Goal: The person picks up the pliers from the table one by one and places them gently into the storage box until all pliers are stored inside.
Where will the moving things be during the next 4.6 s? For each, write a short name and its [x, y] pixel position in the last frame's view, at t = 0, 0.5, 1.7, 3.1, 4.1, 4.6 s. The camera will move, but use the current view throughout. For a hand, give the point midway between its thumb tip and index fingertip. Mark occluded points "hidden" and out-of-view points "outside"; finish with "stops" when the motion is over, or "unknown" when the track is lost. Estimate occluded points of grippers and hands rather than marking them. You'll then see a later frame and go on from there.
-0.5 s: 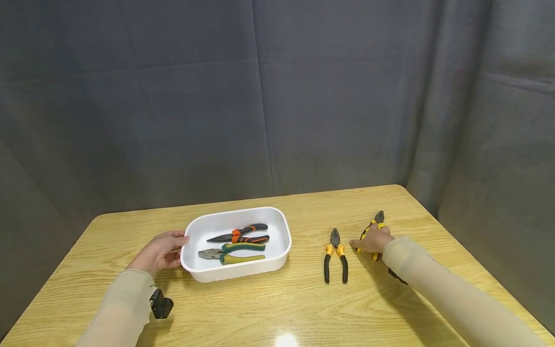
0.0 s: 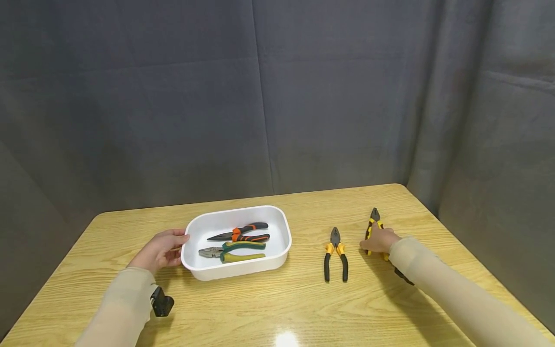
yellow and black pliers: hidden hidden [365, 214] [321, 210] [291, 209] [277, 211]

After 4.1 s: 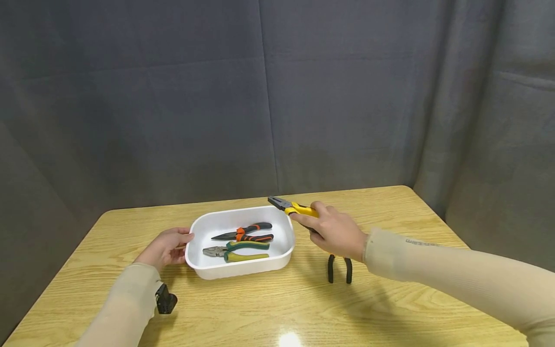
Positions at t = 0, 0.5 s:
yellow and black pliers: [295, 210] [281, 212]
right hand: [301, 220] [288, 221]

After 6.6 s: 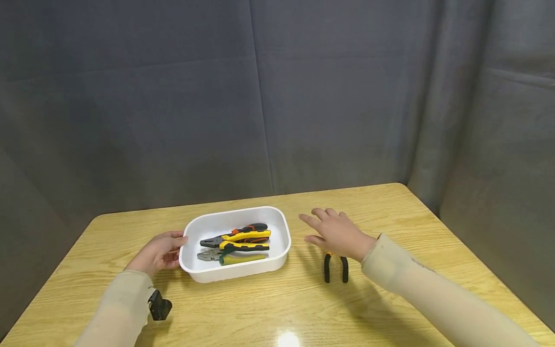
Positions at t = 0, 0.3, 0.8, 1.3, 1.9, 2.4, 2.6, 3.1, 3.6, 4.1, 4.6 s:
orange and black combination pliers: [336, 259] [336, 259] [336, 259] [336, 259] [336, 251] [336, 251] [336, 250] [337, 246] [333, 234] [335, 224] [335, 223]

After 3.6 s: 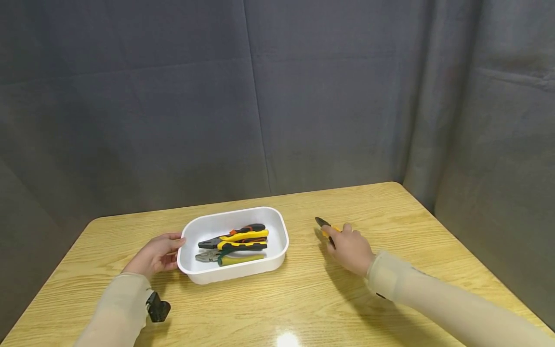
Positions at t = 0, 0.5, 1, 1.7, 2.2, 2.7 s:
orange and black combination pliers: [330, 231] [332, 221] [331, 219] [319, 216] [303, 218] [287, 221]
right hand: [324, 233] [327, 225] [325, 226] [314, 225] [300, 226] [285, 229]

